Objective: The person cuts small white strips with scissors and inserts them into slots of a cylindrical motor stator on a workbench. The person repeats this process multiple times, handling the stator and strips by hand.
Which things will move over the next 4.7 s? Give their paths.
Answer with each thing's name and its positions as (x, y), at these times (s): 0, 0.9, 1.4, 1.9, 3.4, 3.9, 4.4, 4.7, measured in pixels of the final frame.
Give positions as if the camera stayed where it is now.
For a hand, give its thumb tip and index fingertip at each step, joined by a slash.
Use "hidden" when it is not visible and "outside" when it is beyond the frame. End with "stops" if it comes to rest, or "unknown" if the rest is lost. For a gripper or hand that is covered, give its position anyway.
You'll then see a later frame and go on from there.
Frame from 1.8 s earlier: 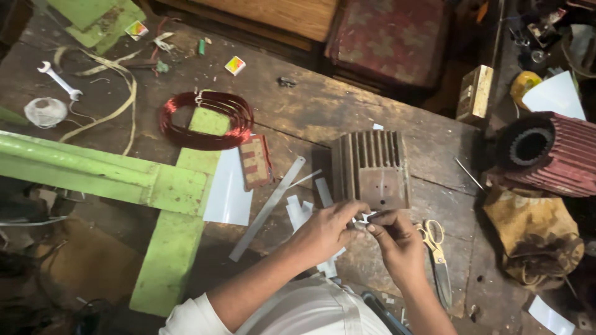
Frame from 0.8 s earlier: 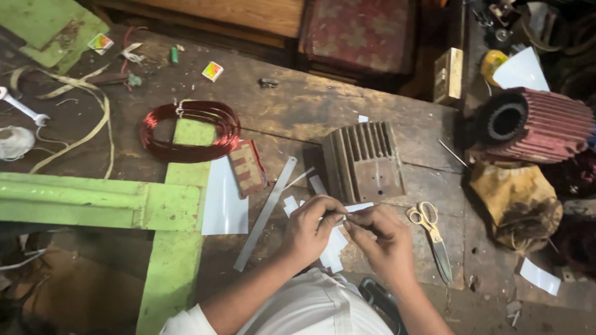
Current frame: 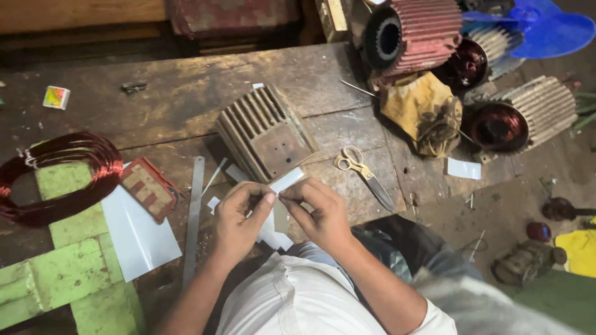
brass-handled scissors: (366, 174) (360, 170) (355, 187) (350, 180) (345, 186) (350, 185) (356, 173) (364, 176)
small white insulation strip: (280, 214) (300, 186) (303, 185) (298, 183) (298, 190) (296, 191) (307, 193) (315, 194)
left hand: (271, 197)/(270, 194) (324, 200)/(325, 193) (322, 209)/(322, 188) (321, 205)/(320, 190) (324, 205)/(319, 193) (321, 211)/(319, 198) (316, 190)/(318, 178) (305, 192)/(303, 182)
right hand: (287, 204)/(288, 196) (347, 171)/(357, 152) (333, 182)/(334, 174) (333, 177)/(325, 169) (326, 184)/(326, 175) (332, 185)/(326, 176) (341, 183)/(345, 163) (313, 203)/(318, 183)

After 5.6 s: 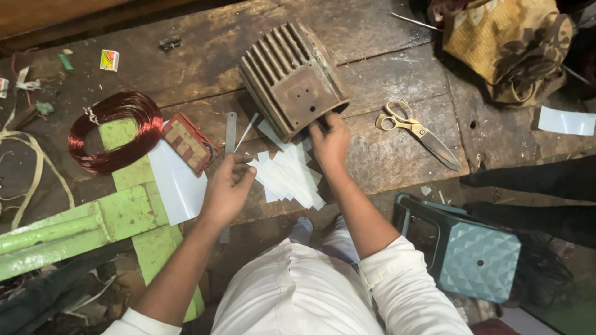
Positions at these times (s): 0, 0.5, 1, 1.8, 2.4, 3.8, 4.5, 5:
brown ribbed motor stator: (292, 82) (292, 82) (292, 82) (287, 83) (296, 82) (278, 83) stops
small white insulation strip: (326, 133) (314, 126) hidden hidden hidden hidden hidden hidden
small white insulation strip: (311, 137) (311, 137) (311, 137) (311, 137) (311, 137) (339, 153) (357, 175) (350, 198)
left hand: (254, 171)/(249, 160) (245, 164)/(240, 155) (249, 111)/(234, 96) (296, 128)/(259, 110) (293, 136)/(284, 125) (244, 89)/(228, 76) (351, 178)/(343, 170) (348, 178)/(339, 169)
right hand: (312, 120)/(319, 110) (312, 135)/(319, 127) (310, 133)/(318, 128) (350, 61)/(346, 66) (360, 39)/(344, 45) (356, 168)/(360, 144) (371, 163)/(363, 152) (361, 170)/(357, 161)

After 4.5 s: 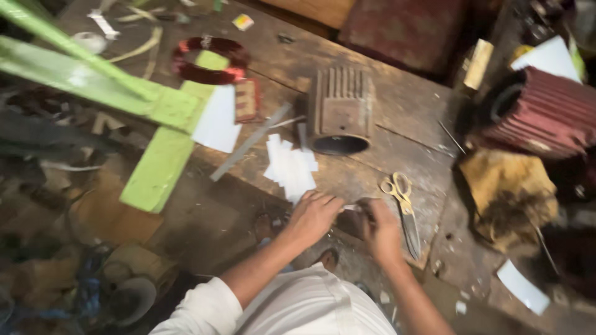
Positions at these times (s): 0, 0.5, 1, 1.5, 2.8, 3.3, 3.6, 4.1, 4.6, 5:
brass-handled scissors: (406, 208) (406, 208) (406, 208) (406, 208) (406, 208) (406, 208) (406, 208) (406, 208) (418, 217) (406, 235)
small white insulation strip: (350, 207) (341, 203) (343, 208) (337, 226) (389, 217) (389, 217) (380, 220) (368, 236) (365, 209) (364, 195)
left hand: (343, 213)/(341, 205) (342, 203)/(341, 193) (345, 205)/(347, 198) (359, 204)/(358, 195) (376, 218)/(380, 207) (381, 216)/(383, 208) (371, 218)/(376, 213) (377, 223)/(377, 217) (385, 202)/(389, 196) (365, 225)/(376, 214)
right hand: (364, 216)/(364, 203) (355, 206)/(357, 198) (359, 214)/(365, 208) (374, 210)/(378, 202) (395, 219)/(400, 213) (393, 228)/(396, 219) (382, 232)/(389, 228) (385, 234)/(390, 232) (403, 213)/(417, 206) (391, 219)/(403, 210)

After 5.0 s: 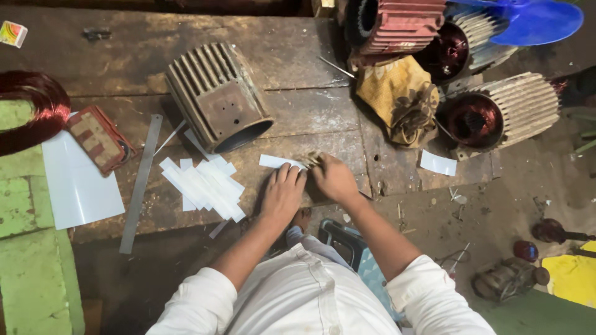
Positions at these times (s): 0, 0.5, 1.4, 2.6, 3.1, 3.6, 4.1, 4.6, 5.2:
brown ribbed motor stator: (220, 98) (220, 98) (220, 98) (220, 98) (220, 98) (220, 98) (220, 98) (217, 106) (215, 111)
brass-handled scissors: (335, 174) (336, 176) (345, 181) (332, 175) (331, 172) (329, 154) stops
small white insulation strip: (282, 163) (283, 163) (314, 186) (279, 171) (277, 172) (309, 157) (314, 151) (287, 154) (250, 128)
left hand: (298, 187)/(301, 171) (298, 193)/(302, 173) (310, 184)/(306, 176) (295, 198)/(299, 177) (295, 196)/(299, 183) (294, 153)/(294, 142) (252, 84)/(241, 71) (189, 70)/(169, 60) (182, 75)/(163, 67)
right hand: (316, 167)/(322, 153) (313, 171)/(314, 164) (313, 168)/(317, 160) (311, 168)/(312, 159) (311, 169)/(310, 160) (305, 162)/(311, 139) (308, 158)/(312, 142) (283, 155)/(283, 146) (249, 131)/(250, 124)

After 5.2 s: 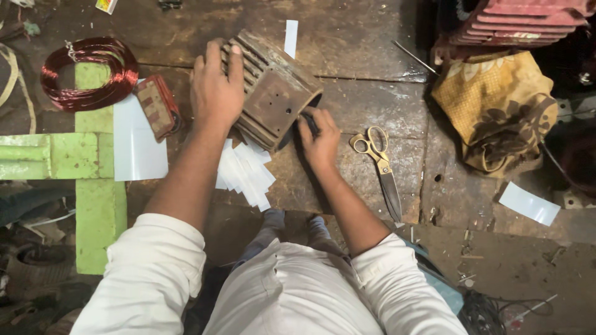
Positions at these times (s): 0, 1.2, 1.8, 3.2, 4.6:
left hand: (236, 52)/(222, 41) (236, 52)/(219, 39) (237, 52)/(221, 40) (232, 107)/(233, 94) (234, 153)/(211, 131)
right hand: (300, 119)/(303, 111) (311, 128)/(306, 109) (299, 129)/(306, 118) (346, 90)/(340, 84) (345, 167)/(340, 160)

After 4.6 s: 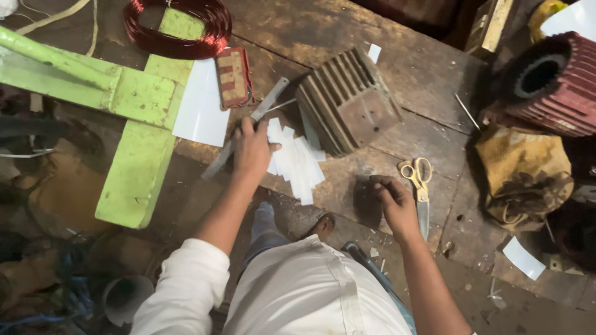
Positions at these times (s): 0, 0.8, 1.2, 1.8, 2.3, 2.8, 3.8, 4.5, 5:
small white insulation strip: hidden (393, 192) (386, 200) (362, 227) (357, 225) (368, 220) (348, 219) (364, 235) (363, 158)
left hand: (279, 145)/(266, 118) (372, 190)/(376, 168) (378, 201)/(377, 191) (367, 207)/(369, 199) (359, 207)/(358, 198) (356, 214)/(357, 201) (341, 203)/(344, 197) (378, 218)/(374, 210) (389, 183)/(392, 177)
right hand: (378, 188)/(374, 180) (405, 207)/(414, 194) (394, 209)/(398, 200) (382, 229)/(390, 219) (376, 218)/(381, 211) (379, 228)/(385, 225) (364, 241)/(377, 230) (381, 227)/(384, 223) (416, 181)/(438, 171)

